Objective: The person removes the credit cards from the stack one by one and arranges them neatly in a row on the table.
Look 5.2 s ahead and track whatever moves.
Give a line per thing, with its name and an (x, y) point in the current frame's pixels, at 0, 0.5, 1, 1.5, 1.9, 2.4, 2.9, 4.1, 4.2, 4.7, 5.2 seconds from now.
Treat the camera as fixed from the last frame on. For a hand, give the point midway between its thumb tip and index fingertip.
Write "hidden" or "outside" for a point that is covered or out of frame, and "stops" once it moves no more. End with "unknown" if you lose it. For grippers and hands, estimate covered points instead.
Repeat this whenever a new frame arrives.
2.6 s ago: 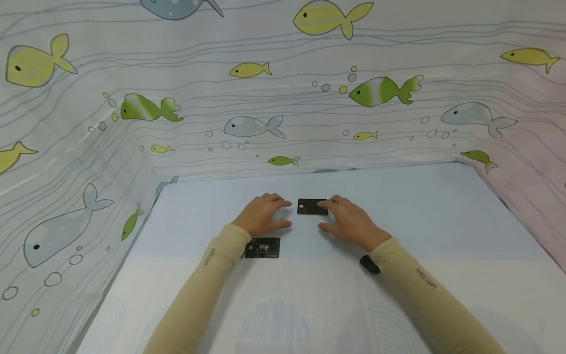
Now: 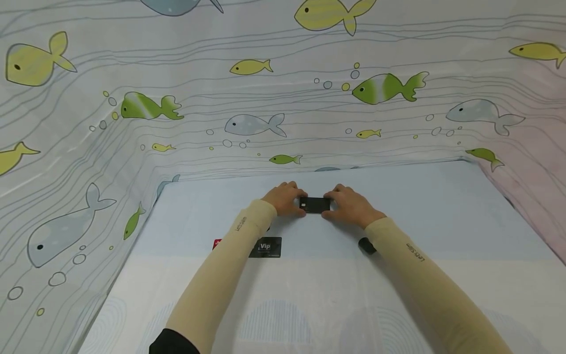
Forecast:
plain black chip card: (315, 205) (315, 205) (315, 204) (315, 205) (315, 205) (313, 205) (312, 206) (312, 213) (312, 214) (311, 219) (307, 224)
left hand: (301, 206) (301, 206) (301, 205) (301, 205) (301, 205) (299, 206) (299, 208) (297, 215) (297, 216) (296, 220) (291, 226)
right hand: (319, 207) (319, 207) (319, 206) (317, 207) (317, 207) (315, 208) (316, 209) (317, 217) (317, 219) (317, 222) (313, 227)

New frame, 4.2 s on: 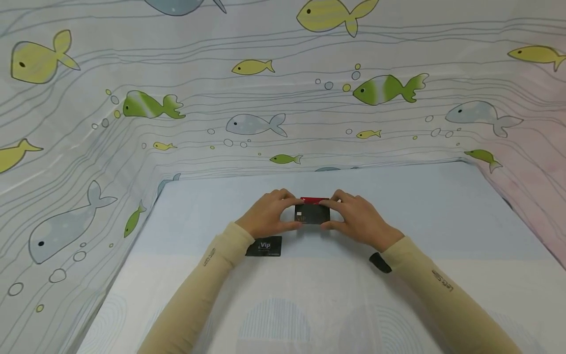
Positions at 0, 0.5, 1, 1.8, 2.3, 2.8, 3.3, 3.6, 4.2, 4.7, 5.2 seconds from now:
plain black chip card: (312, 213) (312, 218) (308, 223) (308, 232) (306, 238) (305, 244) stops
left hand: (297, 215) (296, 219) (291, 225) (291, 235) (290, 241) (289, 245) stops
right hand: (317, 218) (317, 222) (314, 226) (314, 236) (311, 242) (308, 247) stops

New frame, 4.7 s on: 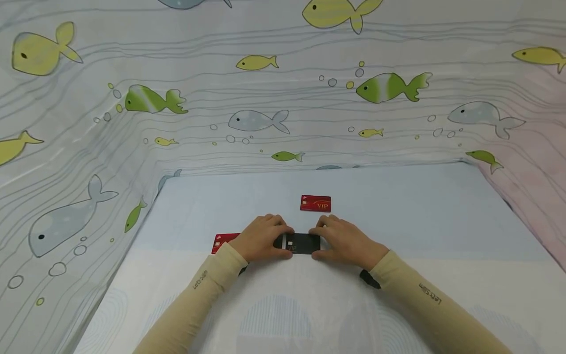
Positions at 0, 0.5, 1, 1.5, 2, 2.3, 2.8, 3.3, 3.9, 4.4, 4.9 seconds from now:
left hand: (288, 246) (288, 246) (289, 240) (291, 223) (294, 210) (296, 206) (299, 202) stops
right hand: (307, 247) (307, 247) (308, 240) (316, 230) (325, 224) (330, 219) (334, 214) (329, 209) (322, 206) stops

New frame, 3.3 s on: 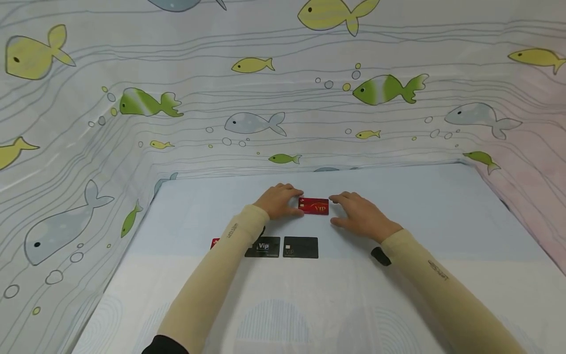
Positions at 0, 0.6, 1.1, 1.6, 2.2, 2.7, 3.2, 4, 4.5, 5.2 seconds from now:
red VIP card: (313, 206) (313, 206) (313, 206) (313, 205) (313, 205) (314, 205) (312, 206) (317, 210) (321, 213) (329, 222)
left hand: (298, 204) (300, 206) (301, 206) (300, 207) (300, 206) (300, 206) (297, 207) (302, 211) (306, 214) (314, 224)
right hand: (326, 211) (319, 208) (318, 207) (318, 206) (316, 207) (315, 208) (313, 208) (320, 213) (325, 216) (334, 227)

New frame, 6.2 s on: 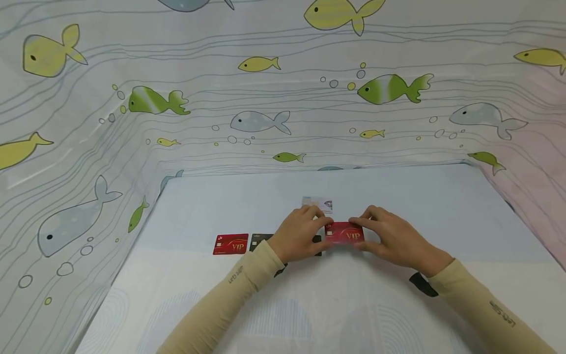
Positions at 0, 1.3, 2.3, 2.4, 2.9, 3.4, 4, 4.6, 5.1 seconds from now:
red VIP card: (344, 233) (344, 245) stops
left hand: (328, 234) (328, 246) (327, 246) (328, 246) (328, 246) (328, 247) (327, 246) (317, 229) (302, 211)
right hand: (348, 237) (347, 248) (346, 248) (347, 249) (347, 248) (347, 248) (347, 250) (347, 244) (346, 231)

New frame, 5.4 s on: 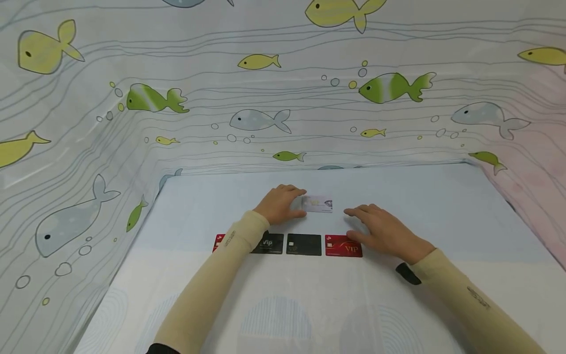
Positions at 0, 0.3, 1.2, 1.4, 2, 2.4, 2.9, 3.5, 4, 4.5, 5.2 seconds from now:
pale lilac card: (317, 205) (317, 205) (317, 203) (318, 203) (318, 203) (317, 203) (317, 202) (317, 202) (318, 203) (326, 206) (346, 211)
left hand: (302, 204) (303, 202) (304, 203) (304, 203) (304, 203) (304, 203) (304, 203) (304, 203) (305, 205) (312, 208) (332, 211)
right hand: (343, 225) (338, 218) (322, 206) (321, 206) (321, 206) (320, 205) (320, 205) (318, 205) (321, 206) (330, 209) (350, 214)

